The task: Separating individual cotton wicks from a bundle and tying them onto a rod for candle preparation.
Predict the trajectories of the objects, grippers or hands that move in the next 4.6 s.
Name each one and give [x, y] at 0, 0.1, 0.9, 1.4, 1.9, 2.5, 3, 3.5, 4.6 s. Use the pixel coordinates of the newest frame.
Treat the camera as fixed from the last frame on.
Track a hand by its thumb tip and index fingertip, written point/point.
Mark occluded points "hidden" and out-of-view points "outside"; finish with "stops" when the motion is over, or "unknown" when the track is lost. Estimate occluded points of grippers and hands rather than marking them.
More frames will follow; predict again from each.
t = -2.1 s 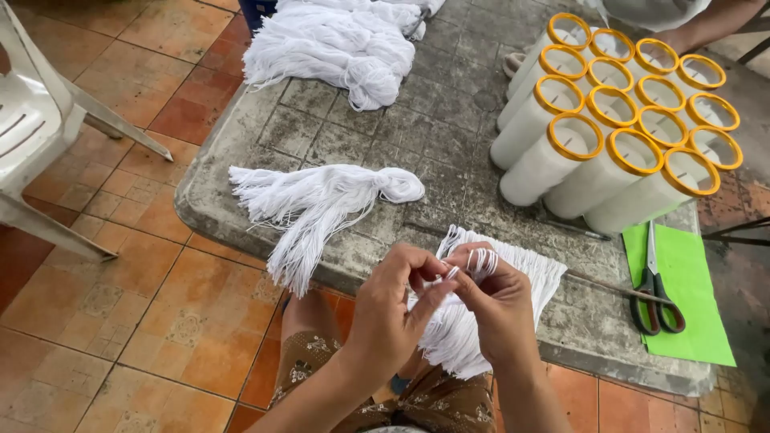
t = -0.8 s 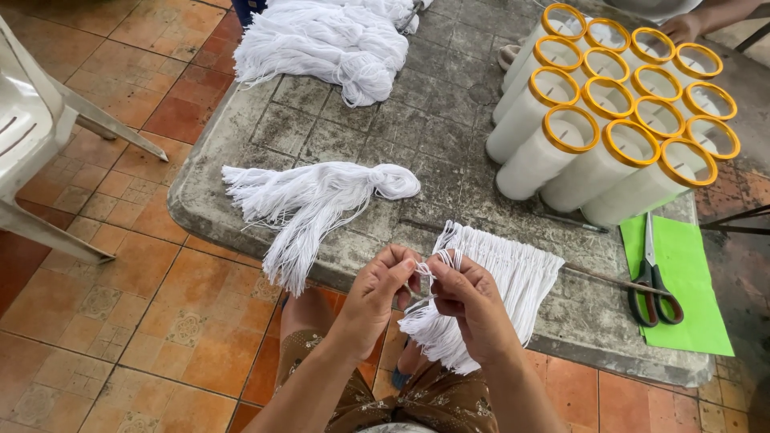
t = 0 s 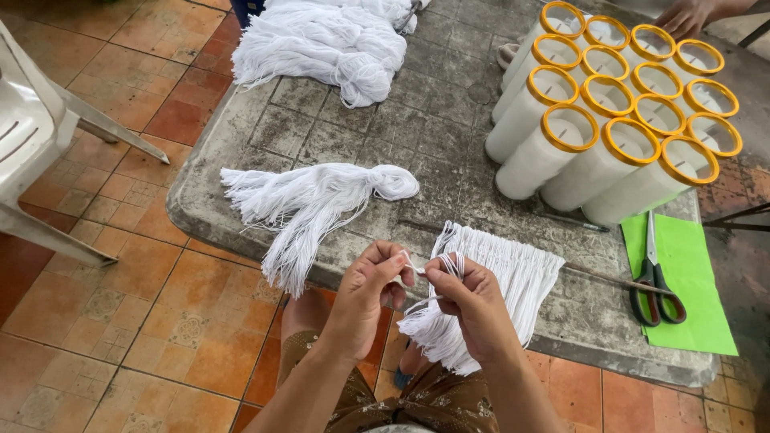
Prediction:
small looped bunch of white cotton wicks: [449, 265] [449, 265] [463, 259] [459, 257] [442, 272] [442, 263] [448, 256] [458, 264] [412, 231]
left hand: [401, 259]/[402, 264] [399, 259]/[402, 262] [415, 283]/[412, 293] [413, 273]/[406, 279] [421, 277]/[414, 268] [417, 271]/[421, 256] [427, 274]/[413, 268] [443, 288]/[447, 303] [360, 174]/[368, 173]
right hand: [429, 271]/[426, 274] [427, 271]/[424, 275] [425, 263]/[432, 262] [432, 273]/[437, 277] [417, 284]/[415, 262] [465, 247]/[481, 276] [472, 241]/[433, 215] [479, 233]/[469, 235] [388, 176]/[391, 171]

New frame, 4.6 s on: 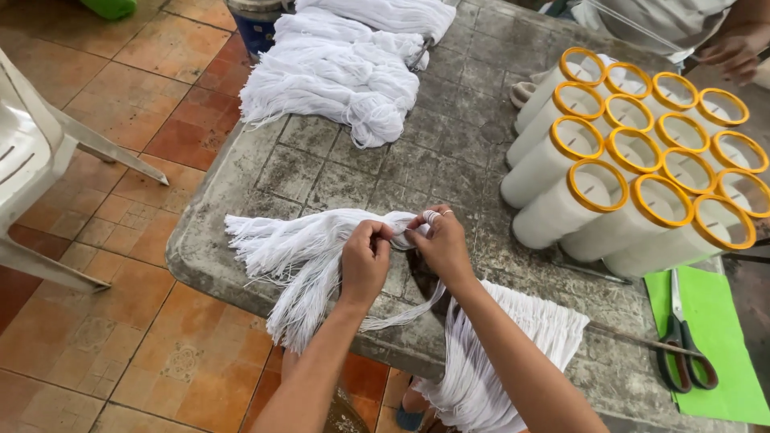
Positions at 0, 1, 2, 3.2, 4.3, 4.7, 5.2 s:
small looped bunch of white cotton wicks: [433, 295] outside [489, 305] [460, 341] [456, 345] [475, 330] [476, 338]
left hand: [380, 237]/[389, 237] [390, 237]/[393, 236] [399, 305]/[406, 299] [439, 348]/[445, 354] [437, 366]/[448, 375] [438, 366]/[450, 368] [454, 366]/[464, 365]
right hand: [407, 234]/[411, 228] [479, 421]/[501, 427] [477, 302]/[482, 285] [448, 347]/[439, 338] [440, 334]/[429, 337] [476, 327]/[465, 323] [455, 347]/[447, 352]

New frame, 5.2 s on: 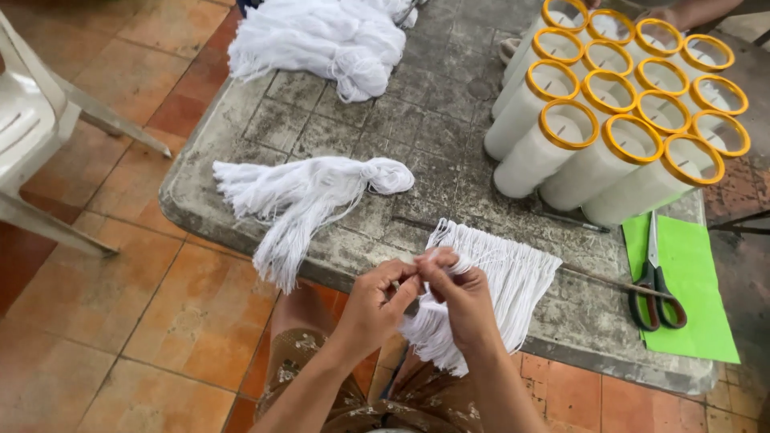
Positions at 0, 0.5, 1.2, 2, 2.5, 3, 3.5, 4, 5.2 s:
small looped bunch of white cotton wicks: [443, 257] [546, 234] [495, 242] [453, 335] [444, 314] [430, 313] [420, 314] [432, 304] [429, 315]
left hand: [420, 279]/[430, 281] [400, 229]/[400, 230] [463, 251]/[460, 243] [412, 347]/[410, 341] [419, 355]/[404, 336] [399, 317]/[409, 316] [401, 313]/[404, 317] [410, 317]/[412, 314] [387, 304]/[393, 309]
right hand: [424, 268]/[417, 273] [571, 234]/[579, 240] [475, 251]/[477, 246] [432, 342]/[434, 325] [422, 317]/[427, 312] [421, 315]/[422, 316] [426, 308]/[420, 317] [424, 307]/[418, 319] [421, 317]/[421, 326]

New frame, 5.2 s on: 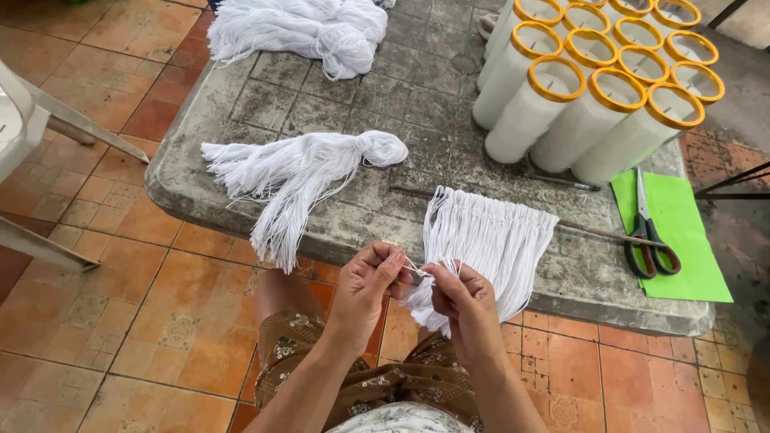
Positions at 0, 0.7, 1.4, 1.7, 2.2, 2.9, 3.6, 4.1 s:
small looped bunch of white cotton wicks: [443, 269] [446, 270] [460, 285] [487, 264] [460, 267] [462, 262] [458, 255] [443, 265]
left hand: [400, 259]/[406, 266] [405, 258]/[402, 271] [396, 267]/[393, 279] [408, 257]/[412, 271] [414, 265]/[420, 265] [414, 268]/[408, 259] [424, 251]/[422, 252] [441, 271]/[436, 256]
right hand: [433, 275]/[434, 284] [431, 281]/[425, 281] [430, 288]/[425, 280] [483, 264]/[469, 267] [416, 275]/[416, 251] [429, 253]/[431, 253] [421, 262]/[425, 262] [464, 236]/[424, 217]

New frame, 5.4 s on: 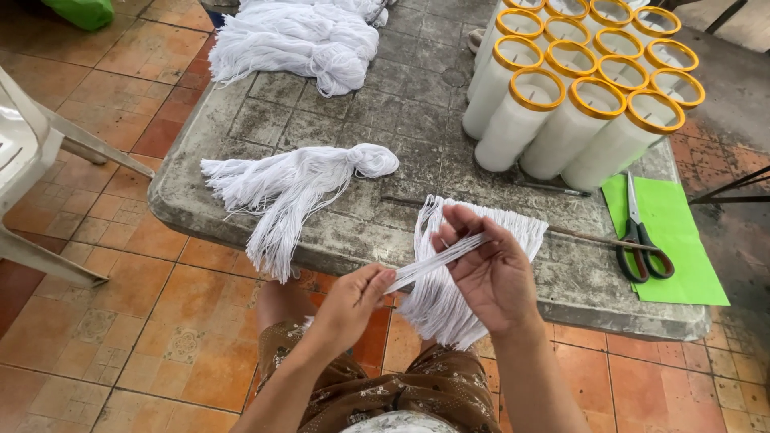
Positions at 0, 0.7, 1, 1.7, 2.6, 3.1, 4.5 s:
small looped bunch of white cotton wicks: [436, 260] [435, 232] [431, 226] [418, 232] stops
left hand: [391, 275]/[398, 296] [354, 246]/[351, 272] [354, 196]/[349, 204] [356, 176]/[358, 160] stops
right hand: [487, 223]/[459, 212] [593, 149]/[577, 183] [407, 156]/[412, 159] [377, 169]/[380, 163] [377, 164]/[380, 161] [376, 163]/[377, 157] [373, 166]/[376, 164]

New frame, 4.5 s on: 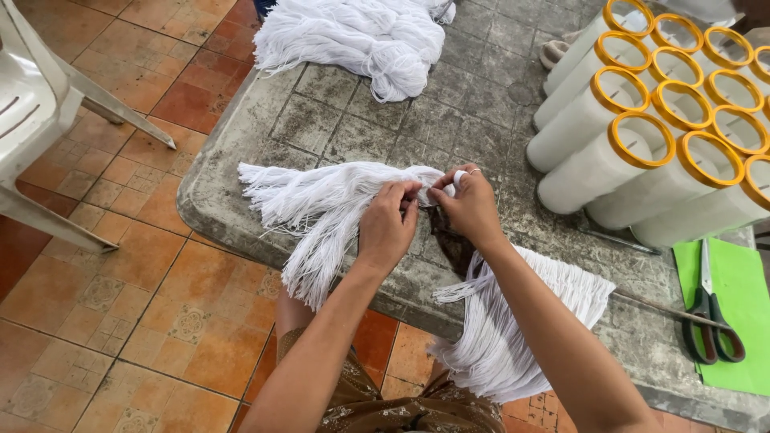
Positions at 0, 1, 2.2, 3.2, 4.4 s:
small looped bunch of white cotton wicks: [475, 279] [480, 286] [613, 286] [485, 277] [549, 349]
left hand: [416, 203]/[420, 189] [424, 207]/[427, 193] [459, 312]/[473, 324] [404, 273]/[403, 264] [509, 379]/[507, 350]
right hand: [432, 192]/[436, 190] [438, 192]/[444, 192] [560, 266]/[565, 254] [445, 279]/[442, 279] [502, 345]/[497, 343]

